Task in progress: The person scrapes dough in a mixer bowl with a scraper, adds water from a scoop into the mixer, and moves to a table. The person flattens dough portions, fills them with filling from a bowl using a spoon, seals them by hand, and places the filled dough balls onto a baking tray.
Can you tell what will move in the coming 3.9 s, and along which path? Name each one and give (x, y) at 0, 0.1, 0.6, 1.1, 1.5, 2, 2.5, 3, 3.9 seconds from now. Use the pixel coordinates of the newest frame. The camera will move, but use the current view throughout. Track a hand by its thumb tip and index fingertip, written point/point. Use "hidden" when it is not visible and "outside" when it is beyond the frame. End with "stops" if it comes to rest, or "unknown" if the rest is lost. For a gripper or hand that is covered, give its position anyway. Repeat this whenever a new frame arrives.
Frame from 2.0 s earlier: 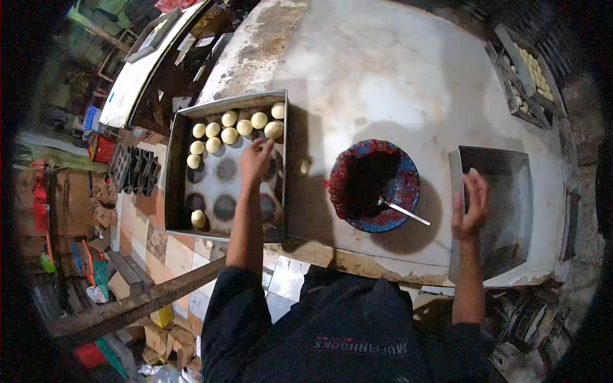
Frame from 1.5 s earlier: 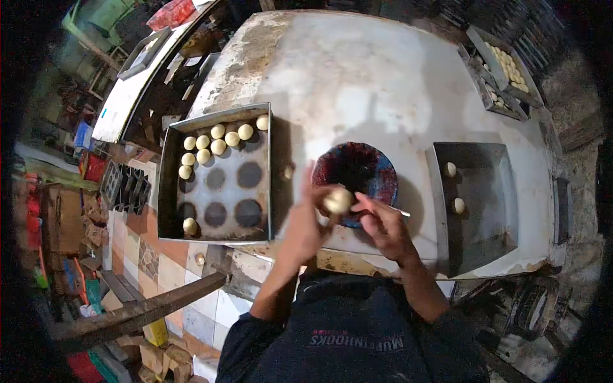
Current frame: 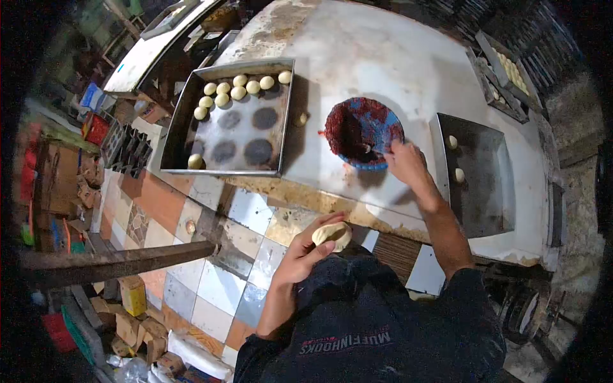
metal spoon: (377, 151) (375, 151) (371, 156) (362, 152) (386, 159) stops
pale dough ball: (331, 236) (329, 219) (355, 179) (345, 143) (337, 148) (269, 199) (236, 294) (285, 286) (451, 179)
left hand: (332, 239)/(340, 217) (329, 221)/(331, 197) (350, 171)/(356, 164) (333, 130)/(341, 131) (324, 136)/(328, 129) (286, 216)/(250, 183) (225, 307)/(228, 291) (302, 301)/(290, 275) (480, 178)/(472, 176)
right hand: (388, 154)/(395, 147) (385, 151)/(389, 149) (388, 153)/(386, 155) (388, 159)/(379, 144) (362, 147)/(361, 141) (278, 214)/(280, 199) (236, 310)/(242, 295) (300, 304)/(299, 295) (495, 185)/(494, 175)

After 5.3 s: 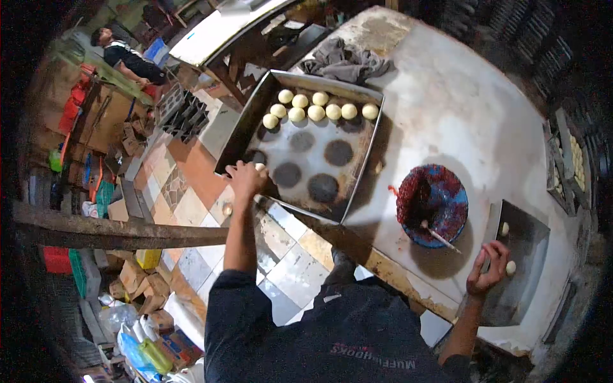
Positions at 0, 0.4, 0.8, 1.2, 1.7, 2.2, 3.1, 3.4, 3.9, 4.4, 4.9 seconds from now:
metal spoon: (441, 237) (441, 237) (441, 237) (441, 237) (433, 237) (437, 218) (431, 230) (428, 226) (442, 240) stops
pale dough ball: (260, 169) (452, 253) (476, 294) (359, 308) (347, 308) (384, 259) (407, 250) (411, 221) (399, 223) (335, 267) (283, 334)
left hand: (267, 171)/(252, 166) (445, 275)/(455, 221) (478, 302)/(484, 282) (362, 314)/(373, 300) (330, 302)/(350, 298) (383, 255)/(389, 248) (412, 243)/(416, 235) (406, 211)/(413, 207) (394, 217)/(399, 204) (341, 295)/(319, 257) (277, 356)/(276, 342)
right hand: (484, 249)/(486, 242) (453, 261)/(453, 243) (488, 296)/(486, 282) (385, 301)/(381, 285) (430, 263)/(438, 258) (451, 233)/(449, 226) (451, 234)/(448, 233) (449, 240)/(446, 226) (429, 231)/(430, 221) (346, 294)/(351, 289) (284, 351)/(289, 336)

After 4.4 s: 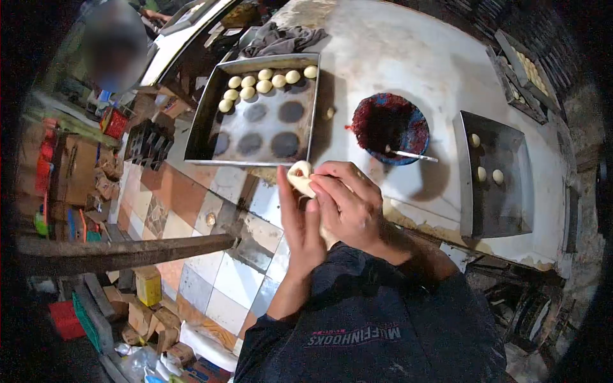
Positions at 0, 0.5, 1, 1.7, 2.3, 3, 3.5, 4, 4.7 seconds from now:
pale dough ball: (302, 178) (280, 279) (361, 278) (464, 218) (473, 213) (481, 209) stops
pale dough ball: (263, 86) (263, 86) (263, 86) (263, 86) (263, 86) (264, 83) (442, 161) (492, 215) (346, 254)
left hand: (315, 200)/(281, 167) (271, 302)/(267, 285) (362, 297)/(374, 266) (502, 218)/(492, 212) (456, 223)/(455, 209) (270, 79)/(263, 90) (438, 175)/(419, 116) (487, 222)/(477, 189) (337, 250)/(348, 239)
right hand: (317, 188)/(318, 179) (278, 294)/(279, 275) (389, 289)/(400, 276) (514, 233)/(516, 222) (480, 212)/(483, 198) (458, 187)/(461, 178) (438, 167)/(433, 151) (490, 204)/(481, 196) (398, 184)/(406, 176)

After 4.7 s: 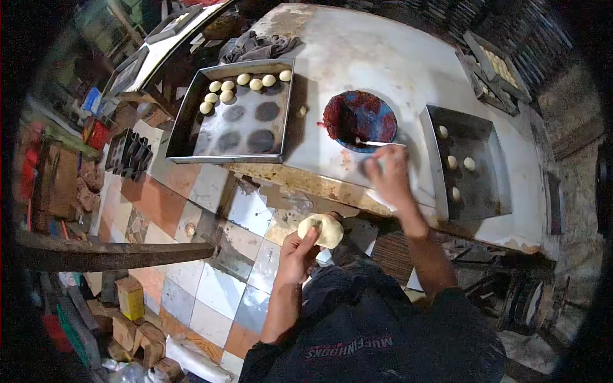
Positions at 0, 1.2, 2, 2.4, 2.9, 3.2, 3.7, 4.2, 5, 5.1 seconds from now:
metal spoon: (379, 144) (358, 133) (382, 141) stops
pale dough ball: (321, 230) (340, 129) (317, 127) (269, 227) (287, 277) (379, 210) hidden hidden (463, 135) (463, 135)
pale dough ball: (256, 84) (256, 84) (256, 84) (256, 84) (256, 84) (256, 84) (256, 84) (256, 84) (263, 79) (305, 83)
left hand: (312, 226)/(322, 218) (328, 120)/(333, 119) (334, 142)/(305, 117) (275, 234)/(263, 217) (269, 291)/(293, 268) (417, 217)/(373, 168) (455, 168)/(454, 166) (435, 153)/(432, 140) (270, 81)/(263, 82) (308, 93)/(299, 79)
right hand: (367, 164)/(374, 157) (381, 132)/(372, 124) (329, 126)/(332, 114) (277, 232)/(275, 210) (301, 278)/(299, 261) (408, 220)/(415, 203) (469, 159)/(467, 151) (454, 140)/(459, 130) (406, 114)/(405, 110) (393, 114)/(389, 111)

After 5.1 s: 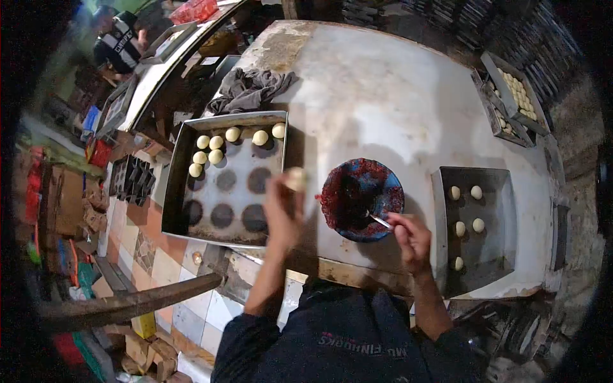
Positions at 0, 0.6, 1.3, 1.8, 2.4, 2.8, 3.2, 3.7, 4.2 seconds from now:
metal spoon: (381, 221) (381, 221) (381, 221) (368, 216) (366, 220) (364, 222) (387, 223) stops
pale dough ball: (295, 179) (429, 277) (292, 334) (298, 288) (352, 253) (346, 223) (321, 224) (276, 270) (260, 347)
left hand: (300, 189)/(288, 173) (432, 287)/(431, 267) (270, 339)/(290, 337) (293, 296)/(295, 274) (351, 250)/(355, 238) (335, 214)/(342, 204) (312, 223)/(317, 210) (299, 290)/(270, 266) (257, 369)/(251, 351)
right hand: (399, 225)/(395, 215) (452, 282)/(449, 264) (290, 328)/(289, 318) (387, 221)/(392, 218) (384, 220)/(381, 221) (390, 228)/(378, 214) (372, 231)/(371, 216) (284, 295)/(285, 286) (261, 363)/(264, 350)

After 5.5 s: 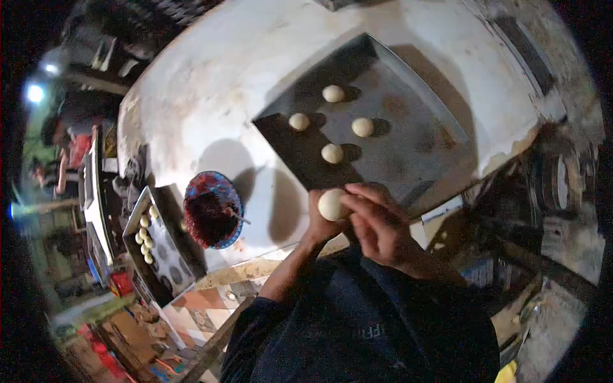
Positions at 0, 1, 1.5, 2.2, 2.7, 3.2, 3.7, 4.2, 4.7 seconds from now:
metal spoon: (237, 215) (237, 215) (237, 215) (237, 215) (237, 215) (227, 216) (225, 214) (214, 232) hidden
pale dough ball: (333, 204) (391, 160) stops
pale dough ball: (154, 211) (154, 211) (150, 235) (230, 313) (230, 352) (213, 309) (223, 257) (191, 248) (185, 259)
left hand: (346, 201)/(340, 188) (154, 234)/(156, 229) (160, 234)/(149, 230) (232, 315)/(211, 282) (226, 346)/(233, 336) (208, 312)/(212, 294) (220, 256)/(225, 243) (183, 252)/(189, 238) (179, 263)/(184, 251)
right hand: (355, 212)/(347, 195) (355, 176)/(363, 155) (230, 242)/(229, 228) (225, 297)/(224, 288) (212, 345)/(215, 335) (227, 216)/(230, 205) (228, 213)/(232, 212) (217, 229)/(215, 226) (204, 239)/(197, 230)

